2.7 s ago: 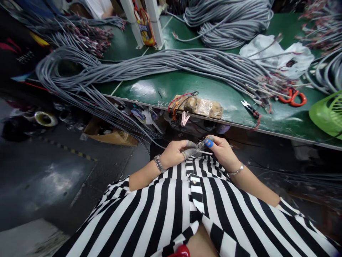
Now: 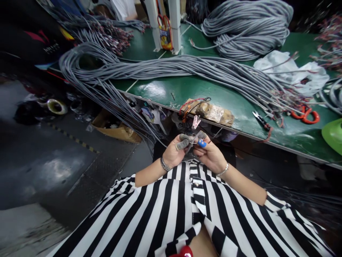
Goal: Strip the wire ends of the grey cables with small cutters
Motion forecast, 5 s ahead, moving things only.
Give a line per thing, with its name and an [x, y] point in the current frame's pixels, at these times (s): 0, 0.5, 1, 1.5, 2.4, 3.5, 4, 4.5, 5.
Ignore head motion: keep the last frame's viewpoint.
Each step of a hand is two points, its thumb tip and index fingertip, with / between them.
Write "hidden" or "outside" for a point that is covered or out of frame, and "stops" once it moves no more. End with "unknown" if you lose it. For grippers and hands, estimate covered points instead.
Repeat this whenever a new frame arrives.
grey cable with coloured inner wires: [190, 141] [189, 147] [192, 147] [193, 153] [186, 143] [182, 146] [191, 142] [173, 131] [186, 156]
left hand: [189, 141]/[186, 139] [186, 140]/[187, 137] [197, 149]/[193, 149] [192, 152]/[191, 153] [182, 134]/[181, 137] [176, 128]/[177, 134] [193, 151]/[193, 146] [173, 135]/[173, 139] [183, 156]/[181, 161]
right hand: [199, 142]/[201, 139] [199, 144]/[200, 140] [196, 147]/[200, 142] [207, 154]/[205, 148] [196, 151]/[198, 142] [194, 152]/[194, 155] [196, 144]/[197, 149] [201, 156]/[200, 161] [193, 157]/[190, 158]

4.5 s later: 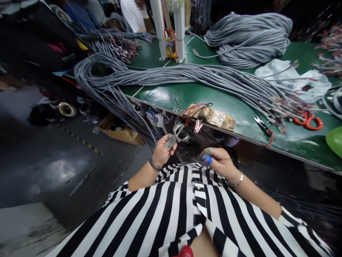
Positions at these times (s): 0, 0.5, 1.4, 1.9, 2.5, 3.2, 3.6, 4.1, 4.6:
grey cable with coloured inner wires: [176, 134] [188, 158] [193, 133] [195, 133] [194, 137] [192, 152] [191, 151] [192, 151] [190, 135]
left hand: [176, 138]/[176, 141] [185, 158]/[183, 163] [191, 132]/[190, 136] [194, 132]/[190, 138] [191, 136]/[190, 141] [190, 151]/[186, 155] [189, 150]/[186, 155] [189, 151]/[186, 155] [187, 133]/[186, 138]
right hand: [203, 159]/[202, 163] [195, 159]/[192, 160] [203, 121]/[200, 129] [203, 117]/[200, 128] [202, 121]/[198, 130] [198, 146]/[198, 143] [198, 151]/[197, 145] [202, 133]/[204, 133] [201, 123]/[196, 131]

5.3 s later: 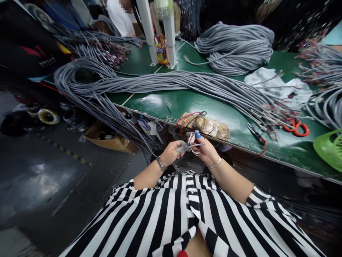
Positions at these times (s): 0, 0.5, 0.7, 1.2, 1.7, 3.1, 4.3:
grey cable with coloured inner wires: [189, 147] [187, 158] [185, 167] [186, 152] [189, 158] [185, 152] [186, 159]
left hand: [188, 147]/[185, 152] [185, 158]/[183, 162] [182, 166]/[181, 169] [184, 152]/[184, 155] [187, 159]/[185, 162] [184, 156]/[184, 154] [186, 162]/[186, 161]
right hand: [196, 130]/[191, 139] [203, 134]/[196, 143] [203, 136]/[196, 144] [196, 131]/[192, 141] [200, 132]/[194, 141] [202, 137]/[199, 149] [202, 132]/[195, 141]

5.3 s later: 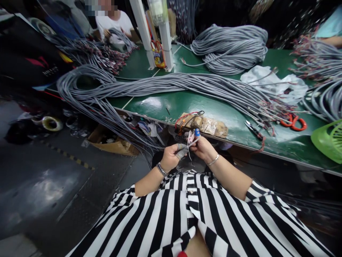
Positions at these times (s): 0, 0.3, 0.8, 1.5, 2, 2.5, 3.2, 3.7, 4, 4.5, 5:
grey cable with coloured inner wires: [187, 147] [188, 148] [172, 157] [183, 164] [185, 165] [186, 168] [187, 169] [187, 170] [182, 164] [185, 165] [185, 165]
left hand: [188, 151]/[188, 149] [189, 152]/[188, 150] [172, 161]/[174, 161] [189, 169]/[188, 165] [187, 165]/[186, 173] [187, 168]/[183, 176] [190, 171]/[184, 178] [189, 174]/[184, 176] [187, 166]/[181, 172] [186, 166]/[183, 165] [186, 167]/[185, 164]
right hand: [195, 129]/[191, 138] [197, 128]/[191, 139] [197, 136]/[191, 144] [194, 159]/[194, 163] [205, 164]/[207, 164] [204, 165]/[211, 164] [201, 167]/[205, 170] [199, 168]/[205, 171] [201, 169]/[203, 166] [197, 160]/[196, 163] [199, 159]/[203, 165]

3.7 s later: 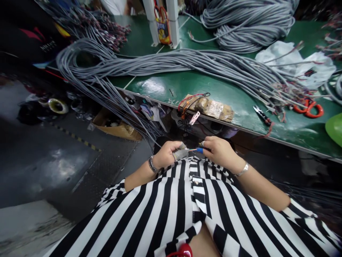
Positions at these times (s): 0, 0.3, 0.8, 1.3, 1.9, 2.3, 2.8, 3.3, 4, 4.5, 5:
grey cable with coloured inner wires: [187, 151] [183, 144] [186, 146] [186, 145] [190, 137] [189, 132] [187, 136] [180, 135] [187, 143] [186, 143] [183, 140]
small black-handled cutters: [263, 116] [263, 116] [263, 116] [263, 116] [263, 116] [261, 115] [204, 138] [201, 139] [202, 138] [199, 136] [196, 139]
left hand: [189, 153]/[184, 155] [187, 145]/[181, 151] [187, 146]/[184, 146] [187, 147]/[186, 145] [188, 140]/[188, 138] [190, 135]/[187, 134] [187, 137]/[184, 143] [188, 140]/[184, 144] [191, 146]/[188, 143] [185, 145]/[184, 144] [182, 139]/[180, 142]
right hand: [200, 149]/[205, 153] [202, 149]/[204, 147] [198, 141]/[197, 145] [200, 140]/[204, 147] [207, 142]/[208, 145] [274, 116]/[272, 118] [207, 143]/[213, 144] [202, 140]/[205, 144] [195, 141]/[195, 142] [193, 138]/[193, 139] [196, 143]/[197, 140]

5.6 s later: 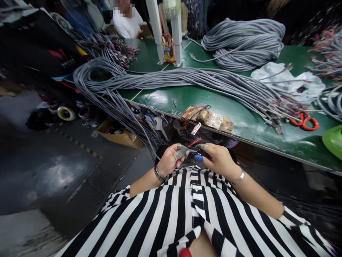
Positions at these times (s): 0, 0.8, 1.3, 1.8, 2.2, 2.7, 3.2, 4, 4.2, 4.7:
grey cable with coloured inner wires: [186, 151] [183, 147] [184, 148] [180, 147] [182, 147] [187, 147] [189, 150] [188, 153] stops
small black-handled cutters: [198, 151] [206, 149] [202, 150] [232, 132] [273, 111] [262, 120] stops
left hand: [187, 149]/[184, 153] [182, 148]/[182, 150] [183, 149]/[183, 152] [180, 149]/[179, 150] [182, 149]/[181, 150] [187, 148]/[185, 151] [189, 151]/[187, 155] [189, 154]/[185, 157] [188, 155]/[185, 158] [188, 157]/[186, 159]
right hand: [198, 156]/[200, 152] [206, 153]/[205, 146] [204, 153]/[206, 157] [229, 134]/[228, 138] [268, 116]/[263, 113] [205, 153]/[202, 146] [202, 153]/[205, 154] [199, 155]/[199, 156] [198, 155]/[198, 158] [198, 157]/[196, 160]

